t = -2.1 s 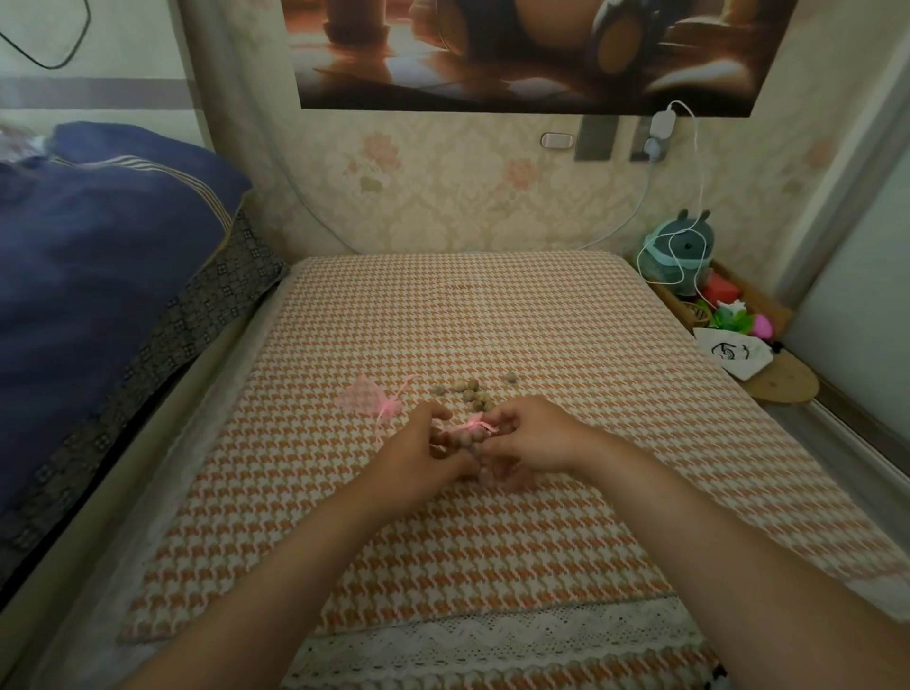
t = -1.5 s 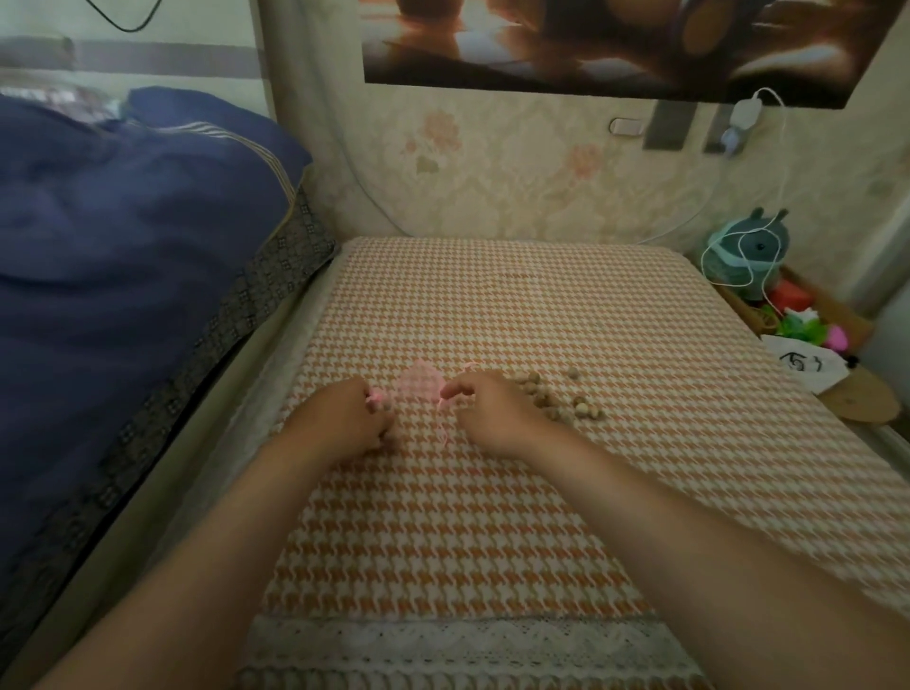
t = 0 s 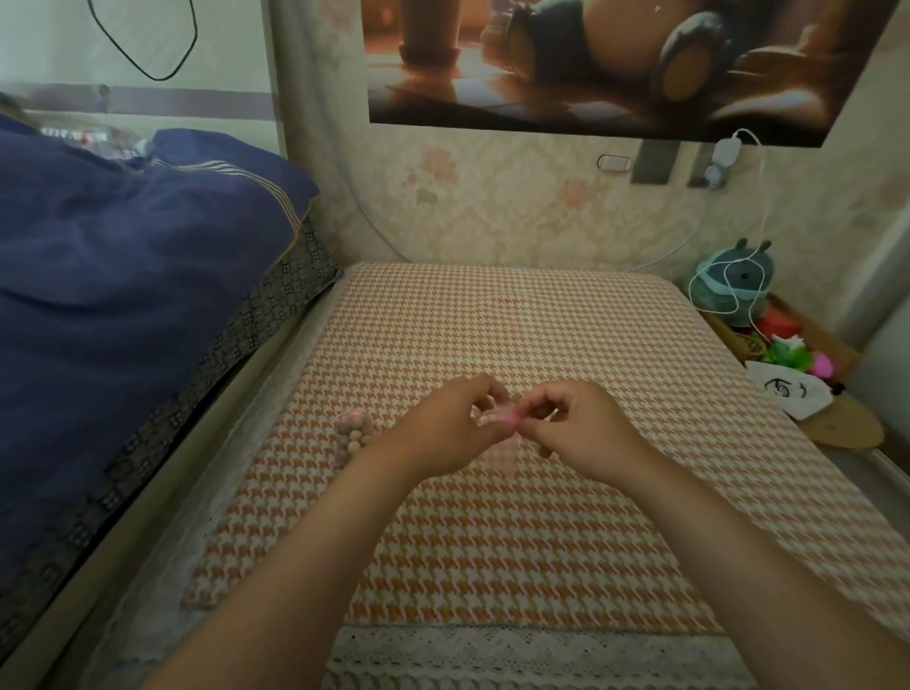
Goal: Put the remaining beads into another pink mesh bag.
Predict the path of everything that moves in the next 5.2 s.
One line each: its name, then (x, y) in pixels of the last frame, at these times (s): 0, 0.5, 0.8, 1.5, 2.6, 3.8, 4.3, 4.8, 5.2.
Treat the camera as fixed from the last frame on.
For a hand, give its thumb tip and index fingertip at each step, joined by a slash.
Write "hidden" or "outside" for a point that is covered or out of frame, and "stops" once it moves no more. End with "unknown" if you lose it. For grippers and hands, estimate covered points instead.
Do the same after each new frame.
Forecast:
pink mesh drawstring bag: (500, 441) (510, 460) (490, 456) (523, 476) (505, 450) (501, 485) (509, 497) (504, 477) (535, 447)
left hand: (516, 420)/(511, 403) (512, 425)/(513, 423) (501, 413)/(504, 418) (508, 445)/(508, 445) (502, 411)/(480, 442) (514, 461)/(505, 456) (504, 474)/(491, 464) (504, 421)/(477, 454) (517, 414)/(527, 423)
right hand: (513, 421)/(512, 419) (524, 424)/(518, 428) (507, 434)/(509, 432) (516, 444)/(515, 443) (512, 433)/(514, 447) (519, 459)/(499, 458) (520, 481)/(518, 472) (534, 467)/(502, 454) (605, 424)/(584, 415)

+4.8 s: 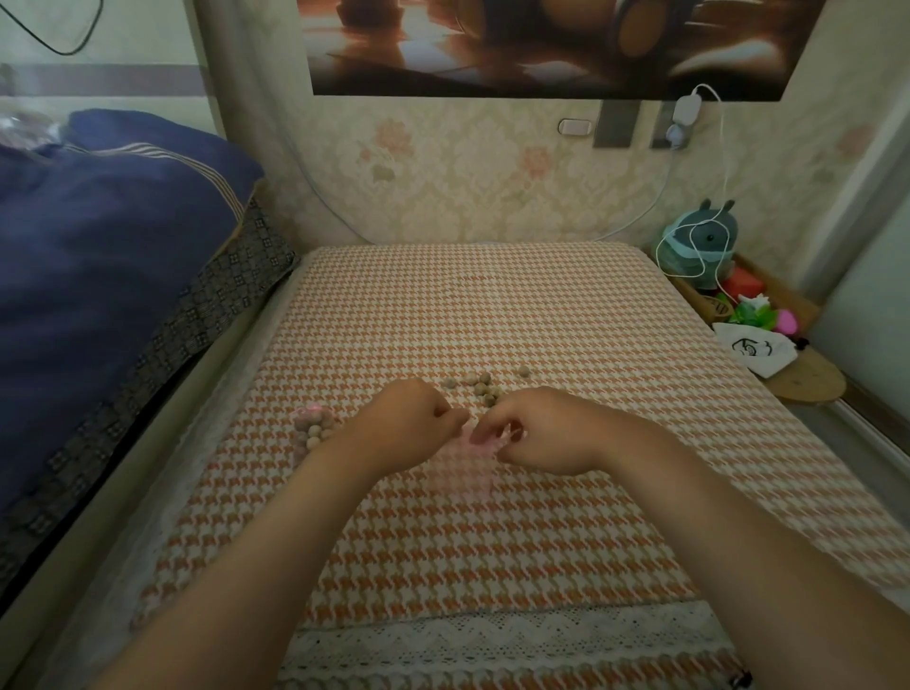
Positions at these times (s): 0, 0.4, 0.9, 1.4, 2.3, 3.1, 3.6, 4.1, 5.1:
pink mesh drawstring bag: (465, 464) (492, 429) (496, 425) (506, 432) (530, 427) (530, 431) (522, 428) (483, 418) (487, 426)
small wooden bead: hidden (553, 409) (547, 402) (494, 389) hidden hidden hidden hidden hidden
left hand: (465, 404)/(441, 440) (479, 396)/(490, 404) (481, 397)/(487, 401) (488, 409)/(495, 401) (487, 381)/(510, 379) (540, 365)/(540, 363) (509, 389)/(524, 393) (460, 379)/(482, 389) (475, 388)/(493, 386)
right hand: (499, 449)/(467, 438) (572, 398)/(550, 391) (544, 401)/(536, 394) (486, 392)/(489, 384) (548, 393)/(579, 413) (546, 391)/(529, 406) (537, 385)/(515, 395) (534, 402)/(521, 399) (481, 387)/(479, 378)

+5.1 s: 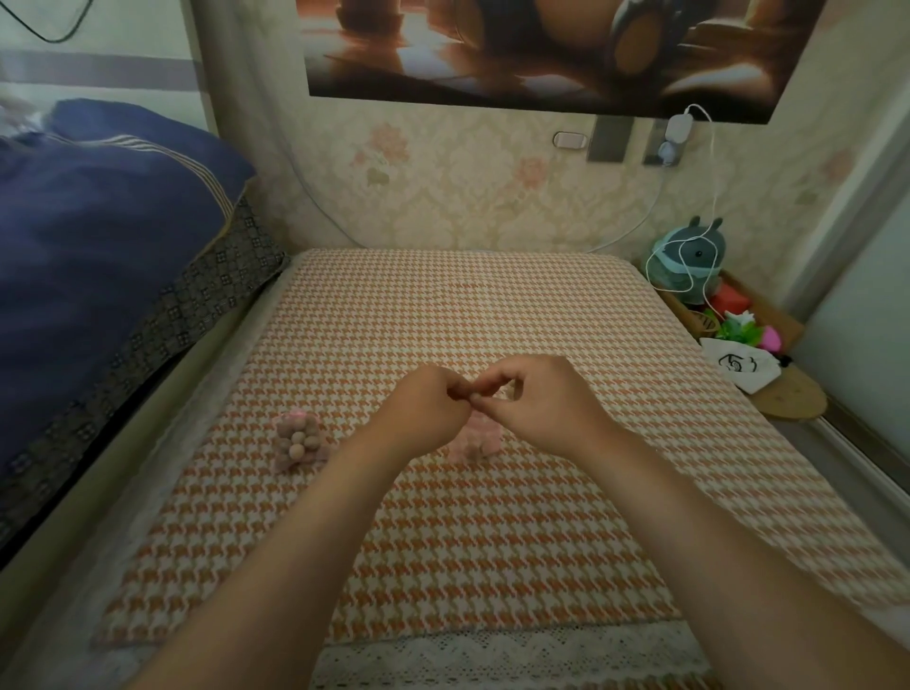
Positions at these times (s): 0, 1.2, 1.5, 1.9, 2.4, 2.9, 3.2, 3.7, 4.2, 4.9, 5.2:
pink mesh drawstring bag: (476, 437) (474, 427) (476, 431) (474, 434) (474, 418) stops
left hand: (465, 398)/(483, 396) (472, 395)/(480, 383) (474, 389)/(483, 378) (473, 391)/(480, 382) (426, 389)/(447, 367) (459, 347)/(455, 344) (488, 381)/(484, 380) (472, 381)/(482, 384) stops
right hand: (472, 397)/(469, 387) (506, 388)/(503, 380) (475, 388)/(472, 380) (474, 391)/(472, 397) (487, 384)/(497, 414) (492, 384)/(474, 390) (494, 388)/(479, 401) (548, 364)/(528, 357) (541, 398)/(524, 383) (470, 381)/(466, 373) (499, 360)/(493, 353)

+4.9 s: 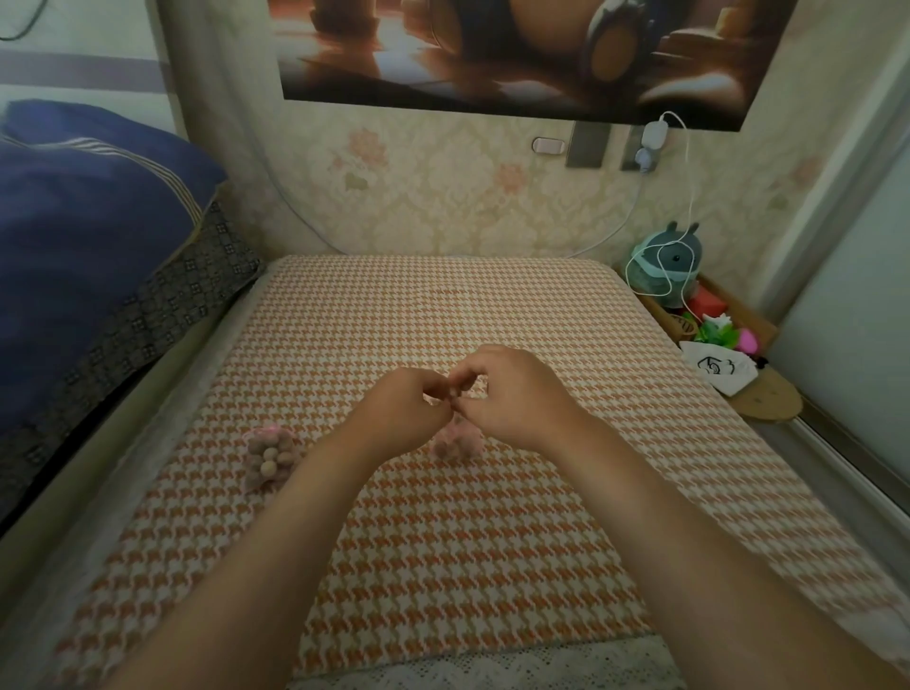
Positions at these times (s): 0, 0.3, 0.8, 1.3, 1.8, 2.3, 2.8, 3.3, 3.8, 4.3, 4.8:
left hand: (448, 399)/(464, 391) (448, 397)/(458, 388) (450, 393)/(457, 385) (444, 397)/(460, 401) (448, 404)/(459, 401) (453, 399)/(464, 399) (450, 396)/(460, 394) (428, 383)/(445, 377) (437, 411)/(446, 370) (445, 361)/(440, 354) (470, 396)/(475, 390)
right hand: (449, 392)/(445, 384) (479, 370)/(473, 361) (513, 404)/(479, 379) (519, 411)/(498, 401) (522, 402)/(497, 370) (489, 412)/(475, 413) (455, 386)/(456, 375) (461, 401)/(465, 419) (464, 397)/(456, 416) (475, 399)/(456, 408) (479, 400)/(458, 411)

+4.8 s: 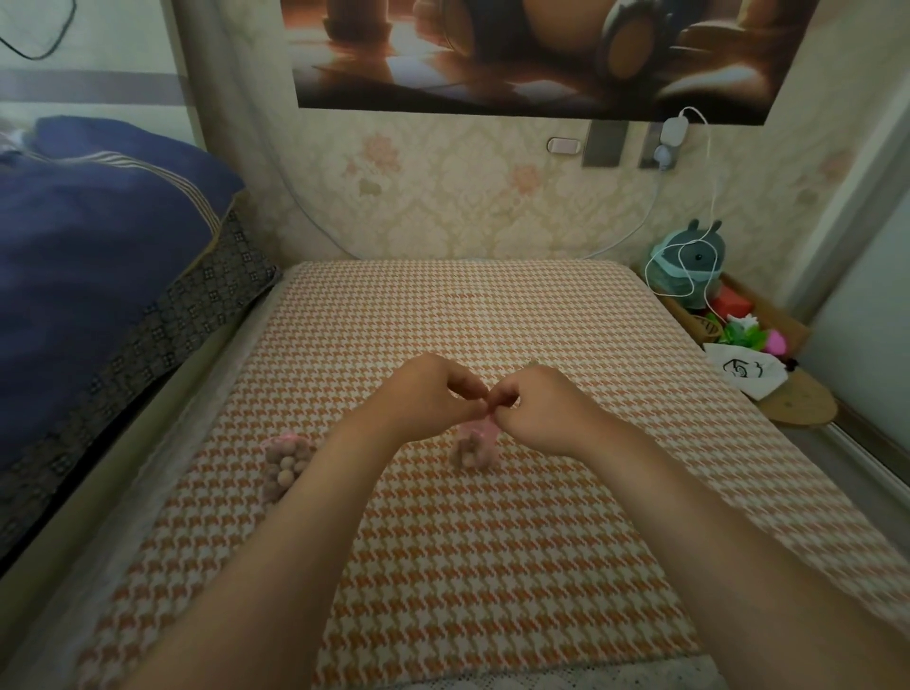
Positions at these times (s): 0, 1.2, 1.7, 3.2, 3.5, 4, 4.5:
pink mesh drawstring bag: (475, 442) (476, 432) (473, 435) (480, 428) (476, 433) (490, 434) (457, 434)
left hand: (488, 404)/(493, 397) (470, 399)/(485, 399) (463, 401)/(475, 403) (458, 403)/(461, 397) (474, 362)/(472, 357) (495, 403)/(492, 394) (443, 402)/(453, 413)
right hand: (497, 408)/(476, 419) (511, 367)/(512, 356) (472, 375)/(473, 364) (497, 406)/(487, 415) (498, 412)/(480, 410) (507, 407)/(485, 406) (497, 388)/(483, 395)

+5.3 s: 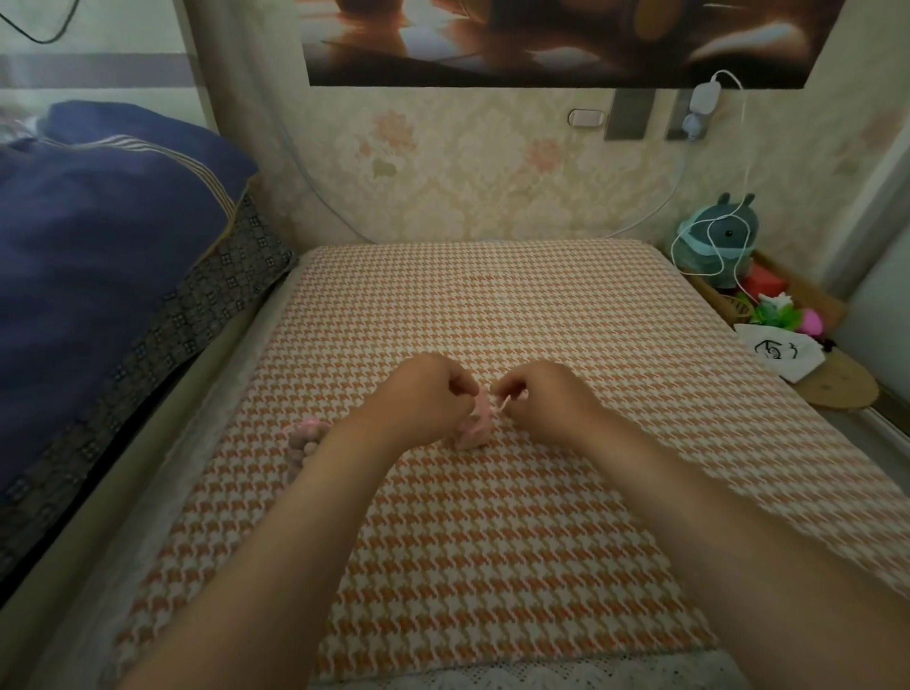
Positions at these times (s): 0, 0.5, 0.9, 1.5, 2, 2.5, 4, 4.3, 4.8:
pink mesh drawstring bag: (471, 423) (464, 426) (460, 417) (464, 420) (462, 423) (463, 415) (506, 416) stops
small wooden bead: hidden hidden (495, 391) (498, 386) (456, 383) hidden hidden hidden hidden
left hand: (464, 393)/(478, 388) (453, 391)/(471, 393) (444, 385)/(458, 380) (449, 384)/(468, 378) (449, 392)/(471, 383) (486, 430)/(470, 364) (508, 375)/(507, 358) (513, 394)/(512, 368) (514, 426)/(508, 394)
right hand: (499, 399)/(492, 397) (457, 388)/(453, 380) (497, 371)/(488, 366) (491, 387)/(489, 381) (452, 385)/(448, 382) (473, 381)/(471, 405) (517, 377)/(518, 398) (520, 378)/(522, 402) (513, 405)/(501, 407)

